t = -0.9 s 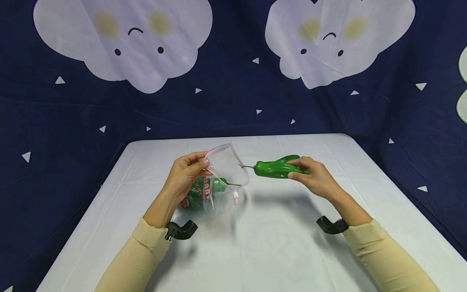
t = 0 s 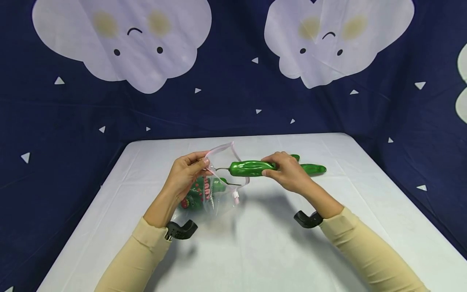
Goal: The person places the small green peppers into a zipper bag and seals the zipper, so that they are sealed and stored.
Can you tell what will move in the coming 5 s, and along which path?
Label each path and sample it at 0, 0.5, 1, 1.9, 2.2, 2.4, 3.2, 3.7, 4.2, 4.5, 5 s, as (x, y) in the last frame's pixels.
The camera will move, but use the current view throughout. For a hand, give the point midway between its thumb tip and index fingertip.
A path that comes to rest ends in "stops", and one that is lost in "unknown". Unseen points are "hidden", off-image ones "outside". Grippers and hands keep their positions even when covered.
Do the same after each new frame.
small green pepper: (252, 169) (241, 169) (233, 168) (223, 170) (221, 171) (219, 171) hidden hidden hidden hidden hidden
right hand: (262, 168) (251, 167) (240, 167) (226, 170) (222, 170) (221, 170) (239, 166) (258, 164) (276, 162) (287, 161) (303, 161)

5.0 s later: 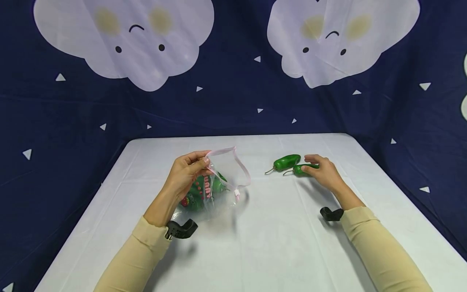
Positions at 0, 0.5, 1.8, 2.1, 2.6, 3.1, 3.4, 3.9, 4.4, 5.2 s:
small green pepper: (306, 170) (308, 170) (311, 172) (310, 171) (302, 169) (292, 168) (286, 168) (277, 168) (264, 168) (244, 172)
right hand: (305, 161) (314, 163) (320, 169) (318, 168) (309, 165) (300, 164) (295, 165) (285, 166) (270, 166) (251, 167)

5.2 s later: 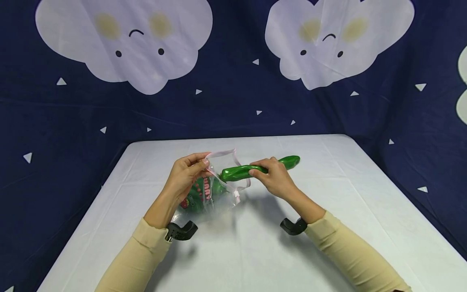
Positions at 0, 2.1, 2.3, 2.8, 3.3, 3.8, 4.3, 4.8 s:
small green pepper: (242, 173) (228, 175) (226, 176) (225, 175) (223, 175) hidden hidden hidden
right hand: (250, 169) (228, 172) (226, 173) (223, 173) (220, 173) (221, 172) (226, 169) (235, 167)

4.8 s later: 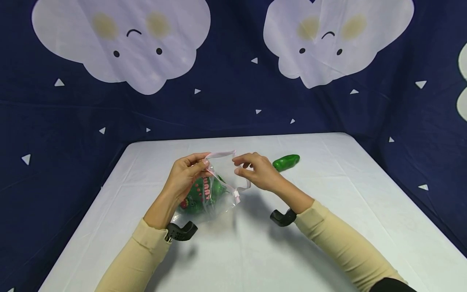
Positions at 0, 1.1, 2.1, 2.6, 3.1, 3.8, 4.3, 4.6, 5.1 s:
right hand: (234, 167) (259, 162) (279, 158) (283, 157) (286, 155) (288, 156) (291, 158) (294, 160) (298, 164)

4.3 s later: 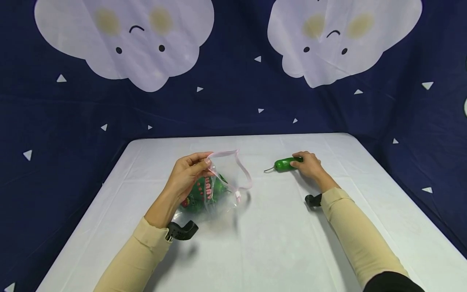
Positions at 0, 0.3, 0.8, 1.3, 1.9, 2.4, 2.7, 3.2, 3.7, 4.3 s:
small green pepper: (288, 164) (290, 166) (291, 167) (292, 169) (292, 171) (292, 171) (291, 171) (289, 173) (284, 173) (278, 174)
right hand: (293, 158) (296, 160) (299, 164) (301, 169) (302, 173) (302, 172) (301, 173) (299, 174) (294, 174) (288, 175)

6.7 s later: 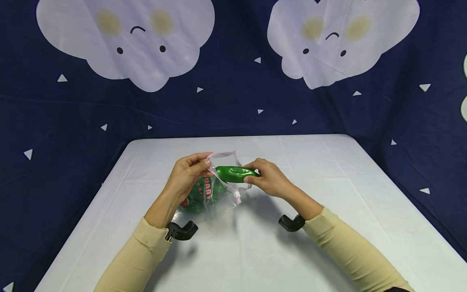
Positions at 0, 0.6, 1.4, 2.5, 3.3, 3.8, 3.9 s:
small green pepper: (236, 174) (232, 177) (227, 177) (220, 179) hidden hidden hidden
left hand: (212, 159) (211, 159) (211, 158) (212, 159) (218, 163) (224, 165) (225, 164)
right hand: (244, 174) (238, 177) (229, 177) (227, 174) (248, 172) (256, 176) (257, 177)

